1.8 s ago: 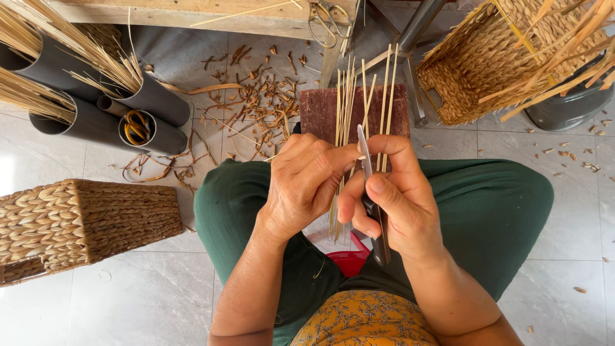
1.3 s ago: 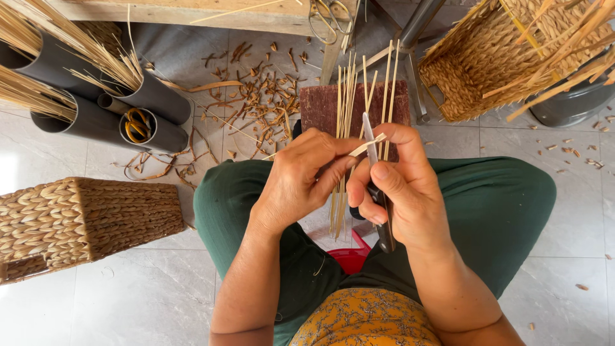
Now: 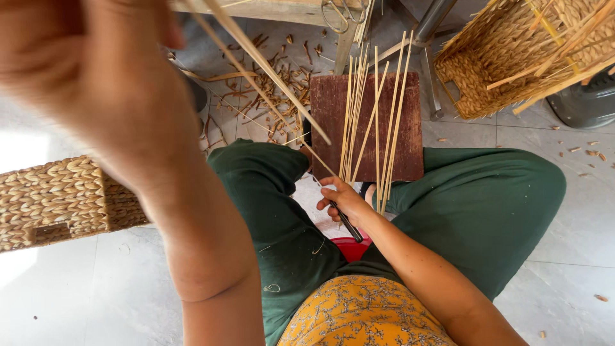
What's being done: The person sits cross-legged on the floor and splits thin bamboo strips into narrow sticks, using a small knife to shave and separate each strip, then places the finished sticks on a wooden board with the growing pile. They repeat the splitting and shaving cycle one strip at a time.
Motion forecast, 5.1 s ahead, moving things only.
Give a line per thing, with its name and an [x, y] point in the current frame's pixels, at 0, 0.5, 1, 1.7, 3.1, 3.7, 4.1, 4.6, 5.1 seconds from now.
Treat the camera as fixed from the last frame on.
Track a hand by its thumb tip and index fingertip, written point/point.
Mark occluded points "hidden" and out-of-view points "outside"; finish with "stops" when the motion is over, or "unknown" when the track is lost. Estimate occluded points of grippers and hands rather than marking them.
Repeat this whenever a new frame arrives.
small knife with black handle: [338, 211] [484, 194] [584, 124] [579, 165] [479, 179] [493, 197] [528, 236] outside outside
long pale bamboo strip: [264, 67] [486, 111] [568, 60] [556, 97] [472, 149] [486, 181] [503, 194] [589, 232] outside
left hand: outside/[165, 9] [572, 234]/outside [569, 152]/[602, 138] [524, 150]/[531, 143] [475, 137]/[476, 129] [489, 166]/[490, 158] [511, 189]/[507, 177] [589, 249]/[595, 230] outside
right hand: [322, 189]/[320, 184] [488, 165]/[462, 174] [572, 106]/[563, 114] [561, 155]/[553, 160] [478, 181]/[483, 181] [491, 200]/[495, 200] [509, 206]/[510, 210] outside/[596, 210] outside

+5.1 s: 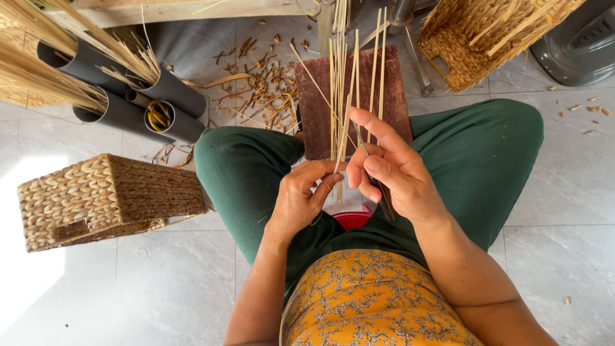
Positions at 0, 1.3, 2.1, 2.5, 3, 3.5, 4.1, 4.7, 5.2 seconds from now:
small knife with black handle: [374, 175] [375, 190] [380, 192] [381, 189] [379, 185] [376, 180] [345, 194] [344, 169] [355, 179]
long pale bamboo strip: [342, 144] [349, 156] [353, 156] [358, 156] [355, 152] [351, 146] [311, 131] [325, 100] [256, 61]
left hand: [338, 177]/[341, 168] [350, 169]/[348, 140] [352, 165]/[353, 140] [355, 167]/[358, 146] [352, 165]/[351, 145] [345, 145]/[338, 124] [314, 98]/[305, 98] [326, 116]/[328, 110] [247, 44]/[248, 34]
right hand: [371, 160]/[354, 115] [380, 174]/[360, 137] [384, 175]/[366, 141] [386, 172]/[371, 149] [383, 165]/[367, 139] [373, 155]/[360, 138] [324, 169]/[318, 160] [329, 148]/[326, 141] [336, 150]/[333, 150]

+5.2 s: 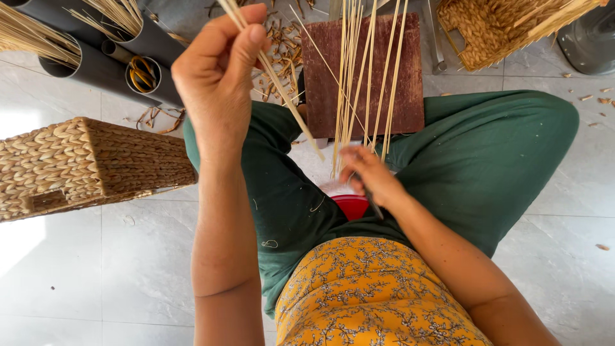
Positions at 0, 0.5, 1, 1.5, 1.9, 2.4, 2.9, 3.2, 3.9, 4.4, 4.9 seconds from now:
small knife with black handle: [365, 189] [357, 124] [368, 107] [351, 111] [352, 137] [364, 127] [358, 156] [362, 162] [371, 91] [284, 80] [210, 97]
long pale bamboo strip: [264, 62] [317, 64] [296, 74] [307, 91] [302, 92] [304, 94] [290, 81] [275, 74] [254, 41] [197, 45] [156, 50]
pale bamboo strip: hidden hidden [355, 67] [353, 73] [353, 73] [362, 86] [349, 86] stops
left hand: [254, 39]/[254, 23] [322, 50]/[324, 42] [296, 52]/[303, 53] [309, 76]/[313, 74] [302, 72]/[306, 72] [307, 74]/[311, 72] [288, 60]/[290, 56] [262, 48]/[264, 42] [317, 77]/[317, 67] [248, 61]/[242, 42] [209, 71]/[196, 51]
right hand: [346, 156]/[341, 154] [338, 111]/[339, 116] [356, 95]/[355, 96] [345, 115]/[352, 116] [332, 117]/[335, 124] [352, 107]/[345, 111] [327, 139]/[322, 136] [330, 147]/[327, 149] [345, 90]/[348, 81] [287, 45]/[279, 19] [207, 75]/[208, 51]

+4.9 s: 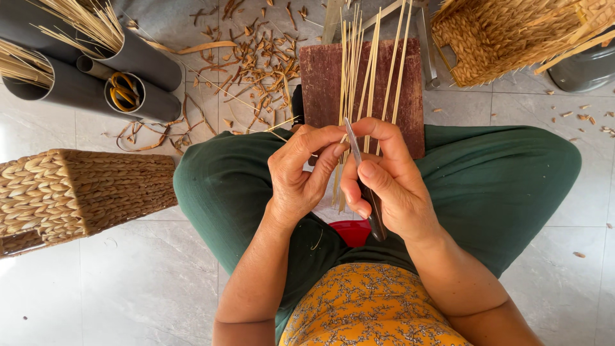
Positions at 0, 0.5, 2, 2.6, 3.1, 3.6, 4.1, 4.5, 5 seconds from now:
small knife with black handle: [364, 181] [359, 182] [352, 177] [351, 174] [352, 171] [346, 169] [346, 167] [345, 166] [350, 181]
long pale bamboo strip: [298, 130] [296, 130] [294, 125] [294, 127] [294, 125] [295, 125] [313, 129] [324, 131] [329, 140]
left hand: [343, 145]/[339, 131] [340, 145]/[335, 132] [335, 135]/[331, 122] [333, 134]/[327, 121] [332, 134]/[329, 125] [329, 134]/[323, 127] [328, 131]/[326, 124] [328, 128]/[328, 117] [325, 196]/[333, 209]
right hand: [369, 163]/[354, 131] [364, 165]/[349, 136] [359, 159]/[346, 130] [354, 154]/[341, 127] [355, 148]/[343, 129] [348, 147]/[338, 124] [347, 144]/[337, 122] [347, 146]/[339, 128] [335, 192]/[338, 157]

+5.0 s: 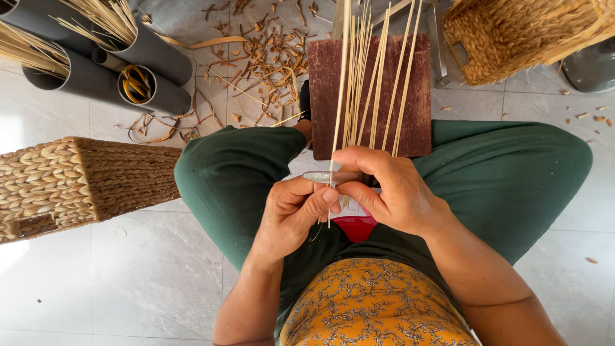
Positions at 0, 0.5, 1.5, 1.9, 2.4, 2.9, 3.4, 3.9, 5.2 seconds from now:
small knife with black handle: [354, 178] [471, 81] [402, 127] [407, 114] [454, 151] [500, 152] hidden hidden hidden
long pale bamboo strip: [335, 139] [394, 146] [360, 105] [363, 97] [363, 97] hidden hidden hidden hidden
pale bamboo strip: [378, 96] [378, 96] [378, 96] [378, 96] [399, 93] [385, 119] outside outside outside
left hand: [330, 191]/[337, 204] [325, 262]/[310, 281] [357, 169]/[353, 170] [358, 165]/[349, 165] [377, 164]/[371, 150] [596, 312]/outside unknown
right hand: [340, 188]/[343, 156] [466, 74]/[501, 22] [390, 118]/[400, 117] [400, 108]/[406, 114] [432, 122]/[429, 116] [472, 139]/[453, 151] unknown

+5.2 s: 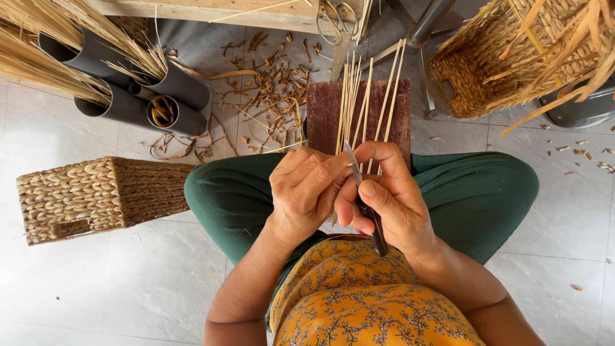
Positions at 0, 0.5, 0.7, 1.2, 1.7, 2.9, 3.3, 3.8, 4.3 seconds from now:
small knife with black handle: [365, 199] [365, 194] [380, 187] [364, 180] [381, 139] [372, 152] [387, 131] [428, 92] [484, 123]
pale bamboo strip: [348, 165] [349, 161] [354, 158] [344, 191] [367, 125] [359, 108] [361, 118] [371, 122] [318, 147]
left hand: [356, 172]/[350, 155] [351, 168]/[350, 155] [348, 170]/[350, 157] [323, 167]/[315, 164] [319, 213]/[313, 232] [294, 215]/[299, 224] [298, 225]/[303, 232] [296, 232]/[300, 241] [275, 229]/[280, 236]
right hand: [372, 183]/[356, 159] [366, 174]/[351, 152] [385, 174]/[368, 147] [356, 185]/[355, 159] [370, 140]/[400, 86] [362, 131]/[344, 131] [378, 110]/[368, 111] [422, 62]/[413, 68] [505, 94]/[495, 102]

